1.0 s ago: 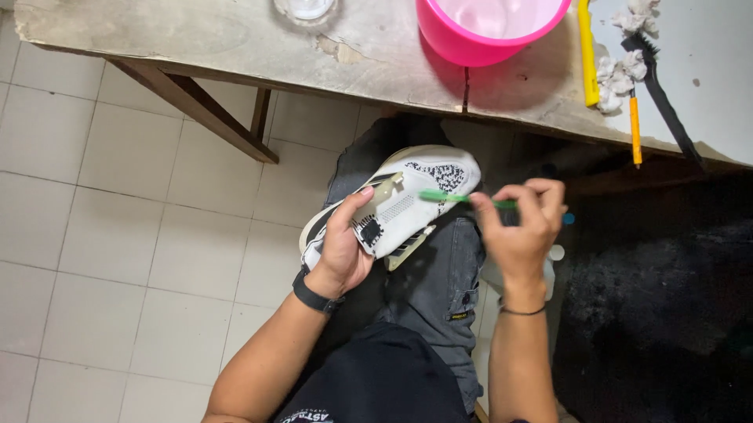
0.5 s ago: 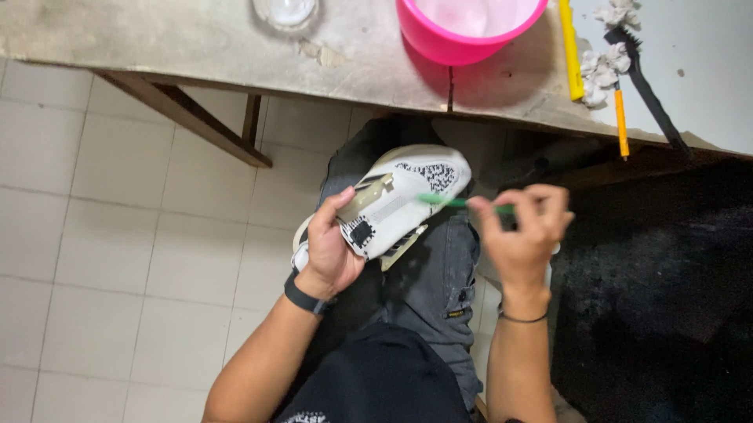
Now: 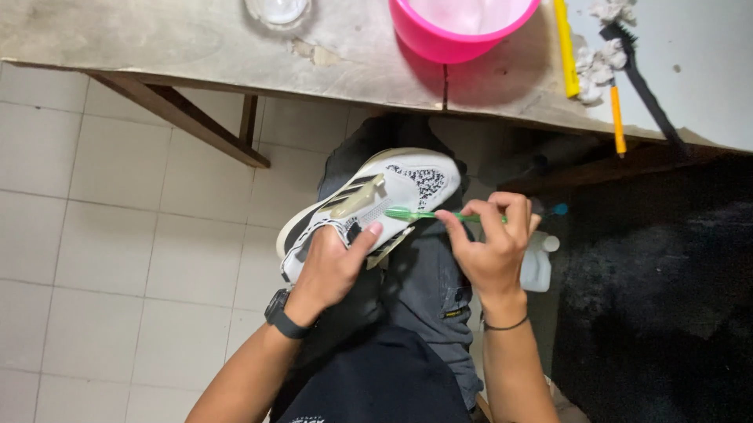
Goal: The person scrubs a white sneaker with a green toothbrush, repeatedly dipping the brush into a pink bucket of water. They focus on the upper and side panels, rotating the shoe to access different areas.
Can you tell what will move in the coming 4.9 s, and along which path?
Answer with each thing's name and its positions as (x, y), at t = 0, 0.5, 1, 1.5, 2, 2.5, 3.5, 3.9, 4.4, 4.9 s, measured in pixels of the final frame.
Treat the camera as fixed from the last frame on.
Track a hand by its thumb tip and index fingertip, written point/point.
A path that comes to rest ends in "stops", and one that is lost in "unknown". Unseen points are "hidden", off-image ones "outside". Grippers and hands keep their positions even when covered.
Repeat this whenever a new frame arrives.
white sneaker with black stripes: (374, 207) (363, 206) (366, 200) (368, 205) (370, 206) (371, 203) (368, 201) (362, 200) (365, 226) (368, 238)
green toothbrush: (447, 216) (460, 208) (469, 197) (453, 213) (442, 216) (484, 204) (484, 203) (518, 195) outside outside
left hand: (366, 196)/(390, 207) (403, 261)/(364, 231) (396, 271)/(360, 244) (407, 268)/(370, 240) (417, 267)/(378, 229) (418, 257)/(376, 218) (402, 253)/(365, 223) (391, 217)/(369, 209) (368, 218)/(369, 189) (374, 232)/(378, 194)
right hand: (439, 211)/(467, 218) (456, 200)/(482, 214) (469, 195)/(498, 206) (449, 206)/(478, 216) (436, 209)/(462, 222) (486, 202)/(512, 216) (476, 196)/(502, 209) (516, 193)/(547, 208) outside outside

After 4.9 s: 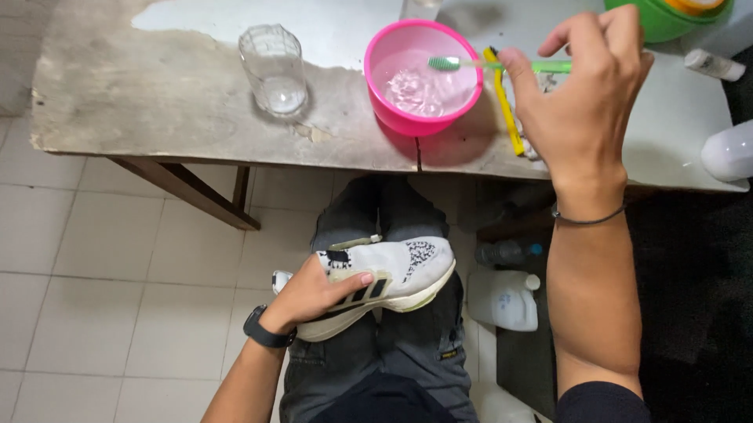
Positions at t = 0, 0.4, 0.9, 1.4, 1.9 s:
white sneaker with black stripes: (367, 282) (372, 276) (381, 275) stops
green toothbrush: (504, 66) (527, 104) (487, 267) (493, 265) (477, 277)
left hand: (373, 275)/(373, 243) (376, 270)/(373, 244) (386, 263)/(388, 252) (386, 262)/(387, 251) (391, 273)/(386, 260)
right hand: (504, 57)/(551, 53) (533, 83)/(576, 109) (486, 260)/(511, 270) (493, 261)/(524, 268) (462, 278)/(500, 273)

